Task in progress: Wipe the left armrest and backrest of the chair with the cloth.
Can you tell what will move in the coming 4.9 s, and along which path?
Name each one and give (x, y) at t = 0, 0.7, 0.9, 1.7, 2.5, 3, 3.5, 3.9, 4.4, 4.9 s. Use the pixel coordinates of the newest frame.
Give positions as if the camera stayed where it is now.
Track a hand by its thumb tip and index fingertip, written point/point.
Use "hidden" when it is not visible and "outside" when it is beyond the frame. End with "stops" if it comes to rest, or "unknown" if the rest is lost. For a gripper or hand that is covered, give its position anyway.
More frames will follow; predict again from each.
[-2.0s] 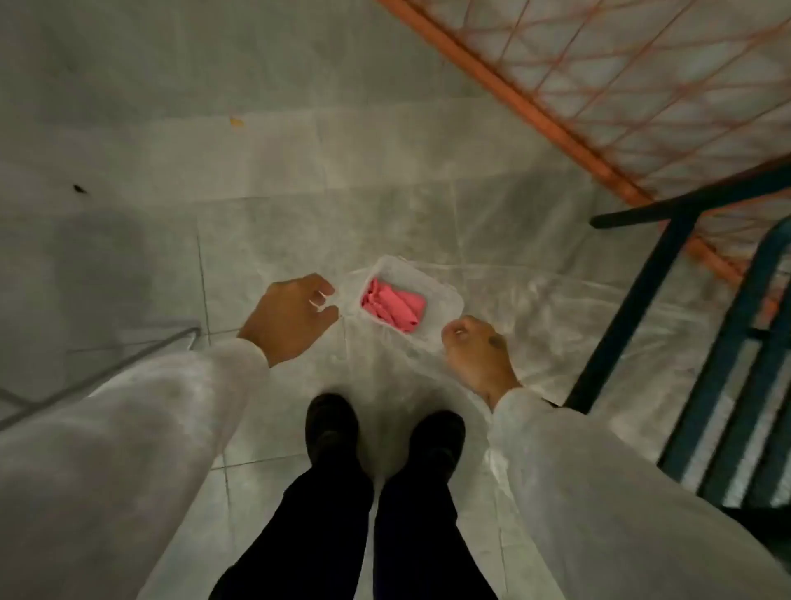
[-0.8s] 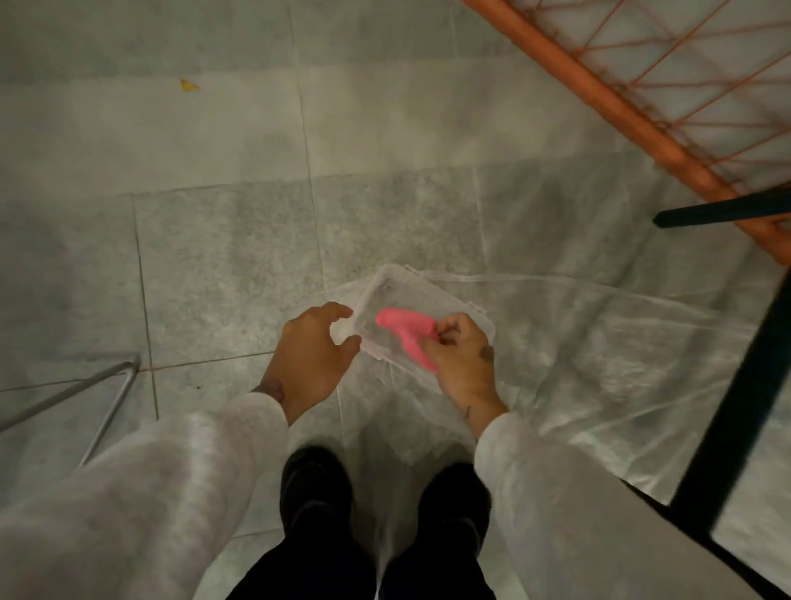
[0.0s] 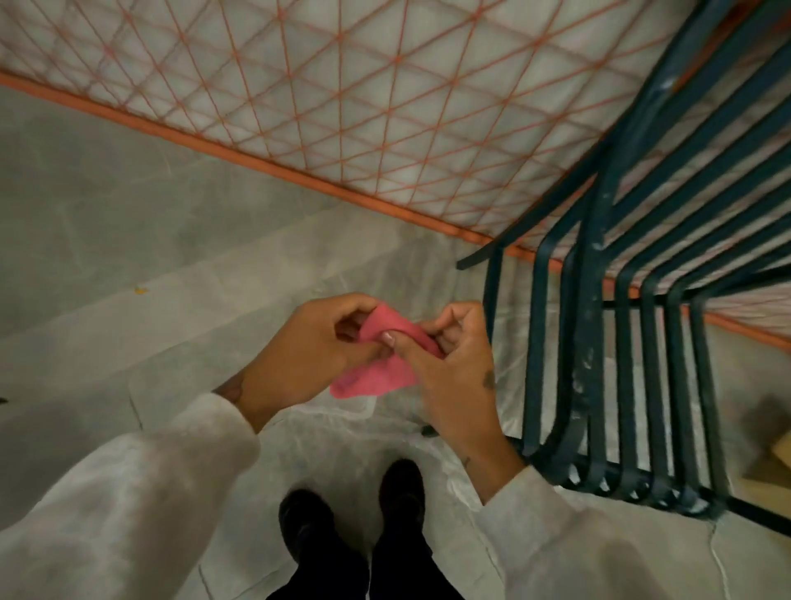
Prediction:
pink cloth: (381, 355) (659, 483) (693, 550) (615, 447) (616, 438) (626, 360) (617, 380) (625, 417) (603, 447) (564, 491)
left hand: (387, 352)/(395, 321) (625, 434)/(602, 433) (605, 428)/(600, 432) (540, 457)/(566, 431) (549, 444)/(573, 421) (542, 409)/(562, 398) (548, 374)/(561, 403) (554, 380)/(570, 403) (551, 399)/(567, 428) (528, 445)/(552, 460)
right hand: (387, 334)/(429, 325) (566, 480)/(636, 438) (641, 486)/(662, 456) (584, 460)/(572, 426) (577, 453)/(577, 422) (603, 362)/(593, 334) (590, 384)/(581, 354) (597, 416)/(590, 389) (568, 466)/(571, 433) (543, 496)/(547, 480)

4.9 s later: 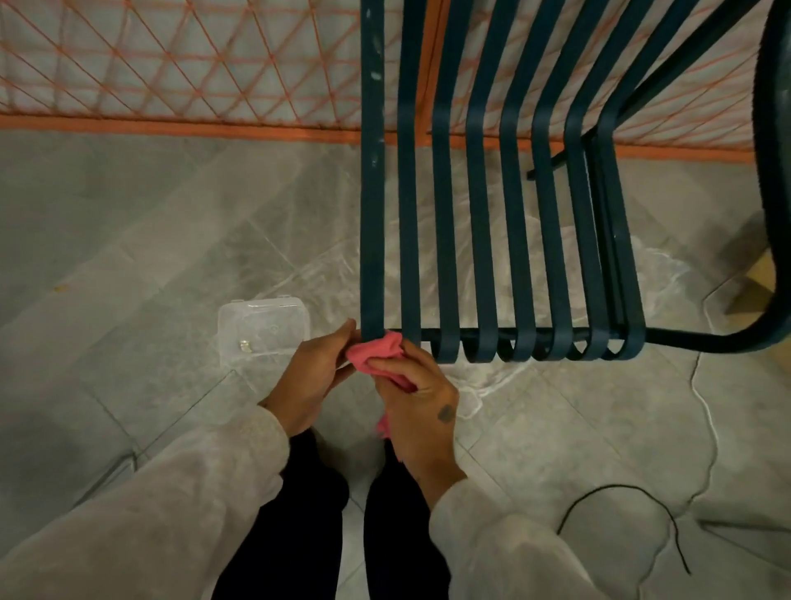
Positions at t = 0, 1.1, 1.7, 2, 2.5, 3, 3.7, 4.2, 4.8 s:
pink cloth: (378, 358) (398, 370) (378, 281) (371, 232) (366, 153) (369, 73) (366, 58) (365, 82) (362, 78)
left hand: (353, 324)/(383, 333) (362, 336)/(374, 336) (355, 274)/(374, 253) (347, 263)/(369, 247) (362, 189)/(362, 155) (363, 170)/(358, 122) (365, 171)/(359, 115) (365, 165)/(354, 110) (363, 175)/(366, 165)
right hand: (377, 369)/(375, 353) (394, 331)/(380, 325) (375, 305)/(371, 271) (372, 246)/(362, 218) (365, 167)/(353, 140) (368, 81)/(361, 59) (366, 73)/(356, 47) (369, 93)/(353, 66) (369, 101)/(344, 50)

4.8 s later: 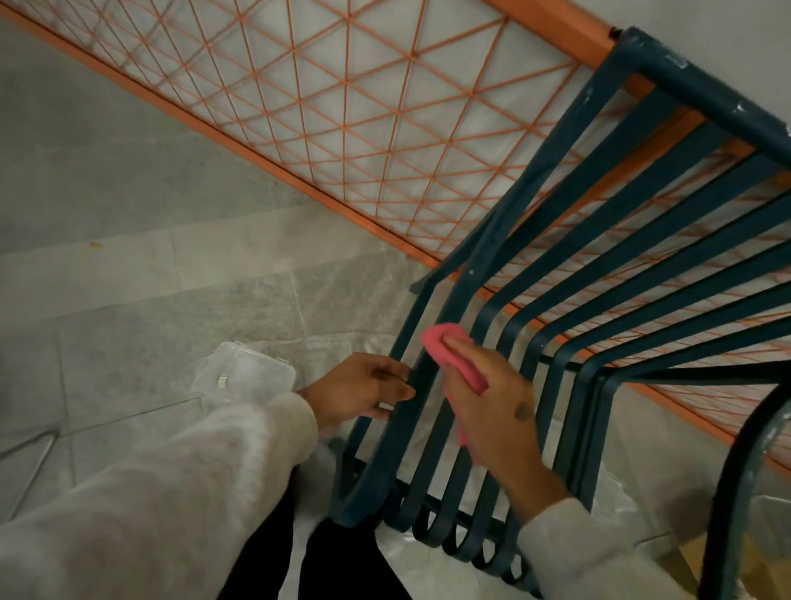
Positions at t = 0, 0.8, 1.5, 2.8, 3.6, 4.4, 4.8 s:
pink cloth: (450, 350) (432, 324) (433, 336) (498, 263) (470, 294) (473, 288) (482, 270)
left hand: (413, 394)/(418, 378) (411, 417)/(411, 409) (411, 417)/(412, 402) (444, 335)/(448, 308) stops
right hand: (447, 364)/(448, 327) (456, 337)/(424, 321) (455, 379)/(433, 327) (493, 270)/(499, 242) (465, 307)/(469, 283) (468, 297)/(473, 274) (481, 279)/(485, 257)

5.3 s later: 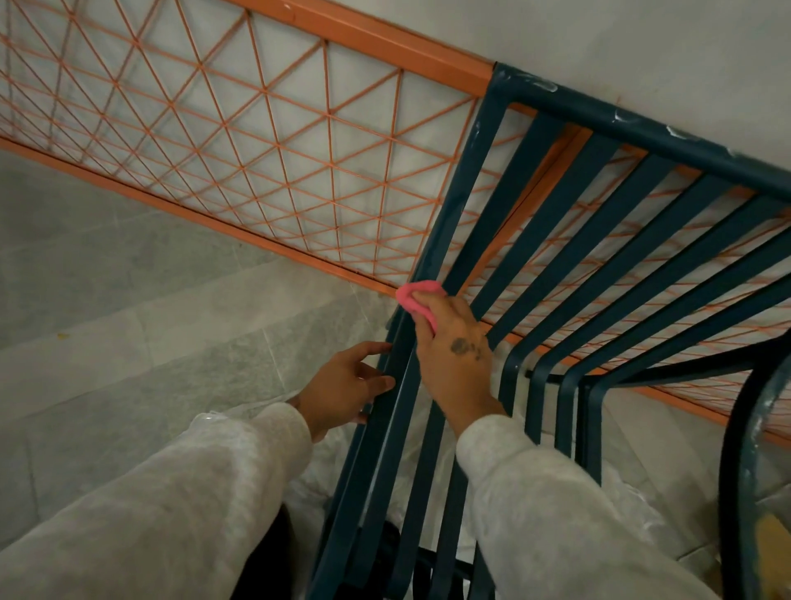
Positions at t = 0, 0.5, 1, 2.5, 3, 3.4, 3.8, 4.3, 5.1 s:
pink cloth: (419, 301) (424, 285) (419, 299) (424, 288) (439, 250) (446, 236) (423, 293) (428, 281) (463, 191)
left hand: (392, 378)/(394, 346) (390, 379)/(393, 344) (391, 379)/(394, 343) (412, 296)/(420, 282) (411, 299)/(417, 283) stops
right hand: (421, 309)/(417, 289) (424, 295)/(422, 276) (418, 309)/(418, 287) (420, 305)/(420, 276) (433, 263)/(435, 237) (442, 243)/(443, 220) (419, 307)/(420, 280) (423, 296)/(427, 264) (460, 199)/(458, 172)

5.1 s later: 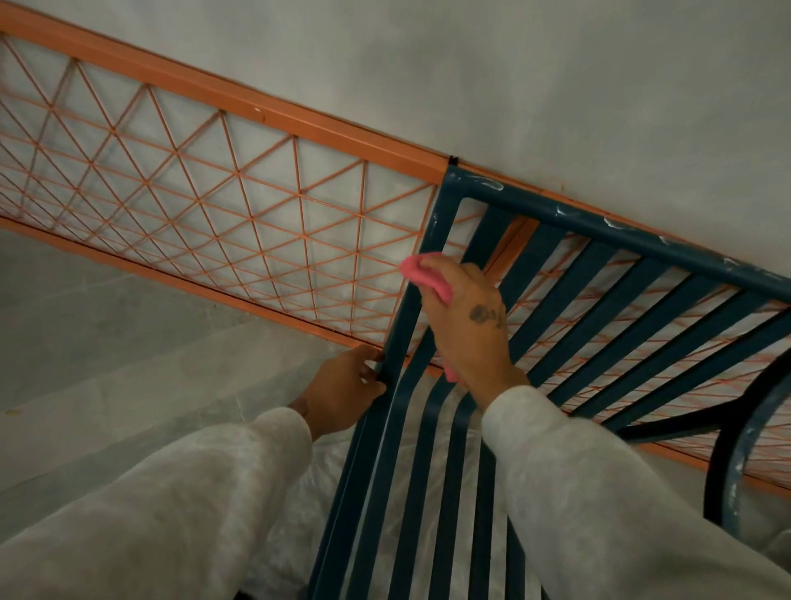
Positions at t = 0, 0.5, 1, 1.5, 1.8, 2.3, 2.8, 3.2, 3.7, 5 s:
pink cloth: (425, 276) (446, 216) (446, 213) (445, 222) (430, 262) (459, 164) (451, 172) (486, 187) (500, 196) (469, 163)
left hand: (383, 381)/(387, 357) (418, 266)/(424, 236) (424, 273)/(425, 252) (424, 271)/(427, 252) (417, 272)/(428, 252) (454, 207)/(460, 177) (453, 208)/(462, 182) (453, 210)/(456, 190) (452, 210)/(455, 195) (455, 210)/(454, 197)
right hand: (422, 283)/(419, 258) (443, 225)/(446, 194) (445, 228)/(444, 197) (442, 238)/(444, 207) (425, 279)/(418, 247) (459, 184)/(453, 151) (455, 186)/(433, 165) (488, 200)/(465, 199) (486, 193)/(471, 190) (482, 169)/(473, 137)

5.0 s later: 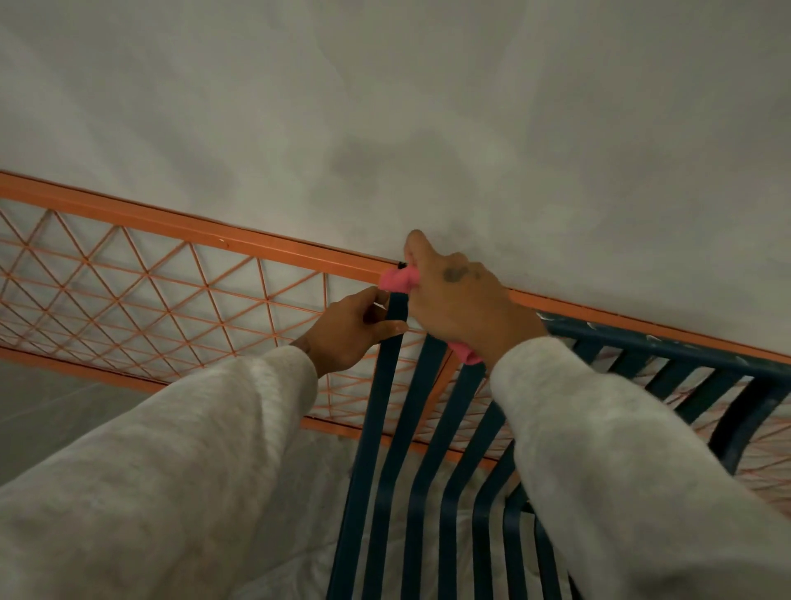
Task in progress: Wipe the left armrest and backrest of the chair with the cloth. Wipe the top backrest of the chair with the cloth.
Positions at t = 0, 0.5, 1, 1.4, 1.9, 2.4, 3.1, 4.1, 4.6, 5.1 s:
pink cloth: (408, 285) (392, 297) (442, 299) (510, 316) (494, 319) (485, 319) (495, 321) (563, 329) (561, 330) (541, 329)
left hand: (405, 318)/(404, 305) (405, 325)/(406, 307) (400, 331)/(399, 302) (453, 308)/(476, 285) (453, 303)/(463, 291) (450, 308)/(462, 295) (453, 309)/(462, 294) (525, 316)/(533, 298) (521, 312)/(527, 294) (519, 314)/(524, 307)
right hand: (420, 288)/(408, 264) (410, 317)/(383, 308) (449, 308)/(430, 292) (511, 323)/(493, 320) (509, 334)/(481, 332) (500, 331)/(472, 330) (512, 338)/(486, 331) (566, 352)/(559, 325) (582, 351)/(552, 339) (551, 347)/(528, 343)

